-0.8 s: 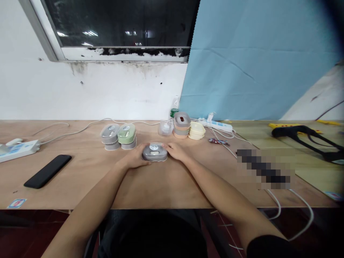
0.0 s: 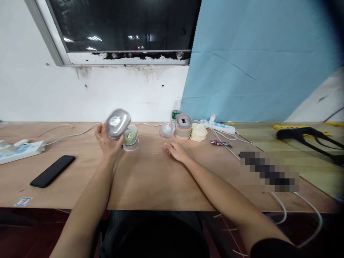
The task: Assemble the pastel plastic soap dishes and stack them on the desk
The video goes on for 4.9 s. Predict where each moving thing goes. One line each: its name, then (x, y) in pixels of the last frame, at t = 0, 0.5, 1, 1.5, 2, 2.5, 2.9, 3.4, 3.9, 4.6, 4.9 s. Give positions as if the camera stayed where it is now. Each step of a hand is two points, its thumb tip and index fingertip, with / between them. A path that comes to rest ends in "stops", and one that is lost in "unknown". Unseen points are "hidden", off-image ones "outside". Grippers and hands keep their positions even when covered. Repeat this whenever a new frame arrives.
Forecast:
clear lid with sticker: (117, 122) (109, 127) stops
grey soap dish with base: (118, 125) (109, 131) stops
cream soap dish base: (199, 130) (199, 130) (199, 130) (199, 129) (200, 125) (209, 114) (150, 143) (159, 160) (159, 161) (159, 161) (159, 164)
grey slotted soap dish: (184, 120) (184, 120) (184, 120) (184, 120) (184, 120) (184, 120) (184, 120) (184, 120) (183, 121) (181, 124) (174, 127)
left hand: (123, 134)/(107, 123) (118, 134)/(96, 126) (115, 132)/(93, 128) (141, 145)/(141, 138) (149, 151)/(150, 150) (150, 151)/(150, 146) (144, 145)/(139, 134) (152, 155)/(151, 152) (151, 157)/(151, 153) (151, 157)/(150, 151) (151, 155)/(148, 141)
right hand: (166, 143)/(167, 151) (164, 146)/(167, 151) (197, 131)/(196, 133) (197, 134)/(199, 130) (199, 133)/(201, 132) (205, 130)/(206, 127) (162, 154)/(159, 147) (176, 137)/(177, 133) (184, 133)/(187, 125) (179, 135)/(186, 131) unknown

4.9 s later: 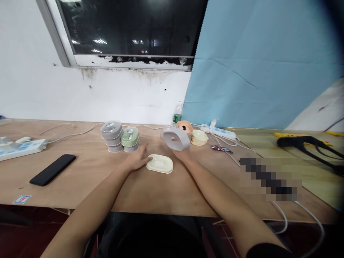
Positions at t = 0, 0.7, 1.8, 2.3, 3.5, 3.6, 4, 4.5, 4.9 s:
grey slotted soap dish: (175, 130) (155, 139) (160, 161) (157, 159) (157, 159) (157, 159) (157, 159) (157, 158) (155, 156)
clear lid with sticker: (169, 132) (169, 132) (169, 132) (169, 132) (160, 147) (159, 148) (156, 154) stops
left hand: (151, 157)/(148, 143) (150, 153)/(143, 136) (153, 155)/(153, 154) (151, 157)/(151, 151) (146, 155)/(149, 149) (147, 154)/(148, 146) (151, 156)/(150, 146) stops

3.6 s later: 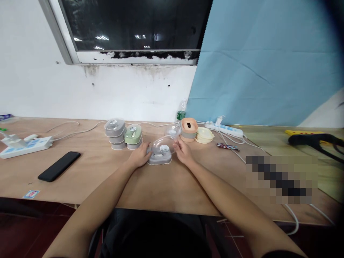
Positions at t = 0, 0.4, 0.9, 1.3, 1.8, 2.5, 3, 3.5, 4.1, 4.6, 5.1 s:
grey slotted soap dish: (160, 156) (160, 156) (160, 156) (158, 154) (158, 152) (157, 152) (157, 152) (156, 151) (138, 130) (132, 131) (132, 131)
clear lid with sticker: (162, 145) (160, 152) (160, 152) (158, 151) (158, 149) (157, 149) (157, 149) (156, 148) (138, 127) (132, 127) (131, 127)
left hand: (150, 152)/(151, 144) (154, 154)/(153, 144) (154, 154)/(154, 146) (155, 158)/(154, 145) (156, 160)/(154, 144) (155, 161)/(151, 143) (154, 161)/(151, 142) (153, 162)/(151, 142) (142, 140)/(129, 125) (137, 137)/(122, 125) (135, 136)/(124, 125)
right hand: (173, 145)/(173, 146) (168, 148)/(175, 156) (166, 158)/(175, 158) (166, 161)/(171, 155) (166, 156)/(166, 142) (167, 152)/(166, 143) (167, 152)/(165, 143) (167, 151)/(166, 142) (167, 151)/(167, 142) (167, 150)/(166, 147) (168, 149)/(166, 147)

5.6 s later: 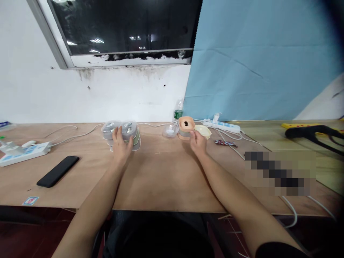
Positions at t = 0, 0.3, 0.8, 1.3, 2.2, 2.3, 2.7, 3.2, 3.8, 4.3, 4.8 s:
cream soap dish base: (203, 131) (200, 131) (201, 131) (201, 131) (158, 146) (159, 148) (157, 155) (158, 156) (161, 160) stops
peach slotted soap dish: (187, 123) (187, 123) (187, 123) (187, 123) (187, 123) (187, 123) (186, 124) (186, 123) (186, 121) (157, 141) (158, 146)
left hand: (132, 137)/(122, 126) (140, 143)/(138, 135) (150, 149)/(150, 147) (150, 150)/(151, 148) (149, 153)/(153, 144) (148, 153)/(154, 148) (147, 156)/(153, 145) (148, 155)/(154, 150) (148, 154)/(155, 149) (151, 149)/(146, 134) (148, 149)/(148, 139)
right hand: (191, 133)/(189, 133) (203, 132)/(204, 132) (198, 134)/(202, 132) (198, 135)/(200, 134) (167, 148)/(166, 148) (169, 146)/(166, 146) (188, 135)/(190, 127) (186, 136)/(187, 132) (186, 135)/(190, 132) (168, 153)/(169, 146) (167, 155)/(168, 144)

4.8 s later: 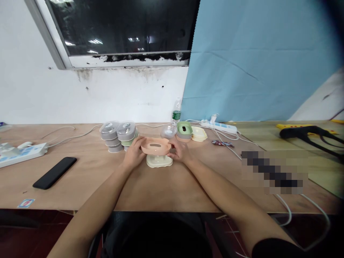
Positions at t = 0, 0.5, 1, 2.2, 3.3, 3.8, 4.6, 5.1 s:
peach slotted soap dish: (156, 146) (159, 151) (160, 156) (165, 157) (158, 159) (158, 159) (158, 156) (160, 156)
clear lid with sticker: (168, 130) (168, 130) (168, 130) (168, 131) (159, 144) (158, 154) stops
left hand: (146, 149)/(147, 139) (150, 150)/(145, 138) (152, 152)/(150, 148) (167, 171)/(169, 159) (149, 147)/(148, 138) (149, 148)/(150, 144) (147, 149)/(147, 146) (154, 153)/(152, 147)
right hand: (166, 155)/(167, 145) (168, 147)/(171, 147) (166, 151)/(175, 155) (168, 142)/(172, 131) (171, 144)/(173, 147) (165, 146)/(168, 152) (165, 149)/(161, 145) (167, 147)/(162, 145)

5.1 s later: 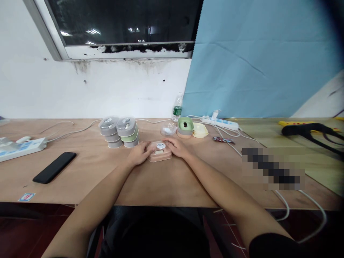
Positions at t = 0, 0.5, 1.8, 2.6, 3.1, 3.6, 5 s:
peach slotted soap dish: (160, 152) (160, 151) (155, 146) (148, 140) (147, 140) (147, 139) (146, 133)
clear lid with sticker: (160, 148) (160, 146) (156, 143) (147, 137) (147, 135) (147, 135) (146, 131)
cream soap dish base: (200, 129) (200, 129) (200, 129) (200, 129) (199, 128) (198, 127) (154, 139)
left hand: (154, 149)/(152, 142) (157, 158)/(155, 142) (150, 153)/(153, 142) (146, 148)/(148, 139) (149, 147)/(148, 138) (150, 147)/(148, 137) (146, 142)/(145, 136)
right hand: (167, 143)/(162, 141) (166, 142)/(163, 140) (169, 139)/(169, 134) (205, 128)/(204, 126) (200, 132)/(201, 130) (196, 132)/(198, 132) (173, 140)/(170, 136)

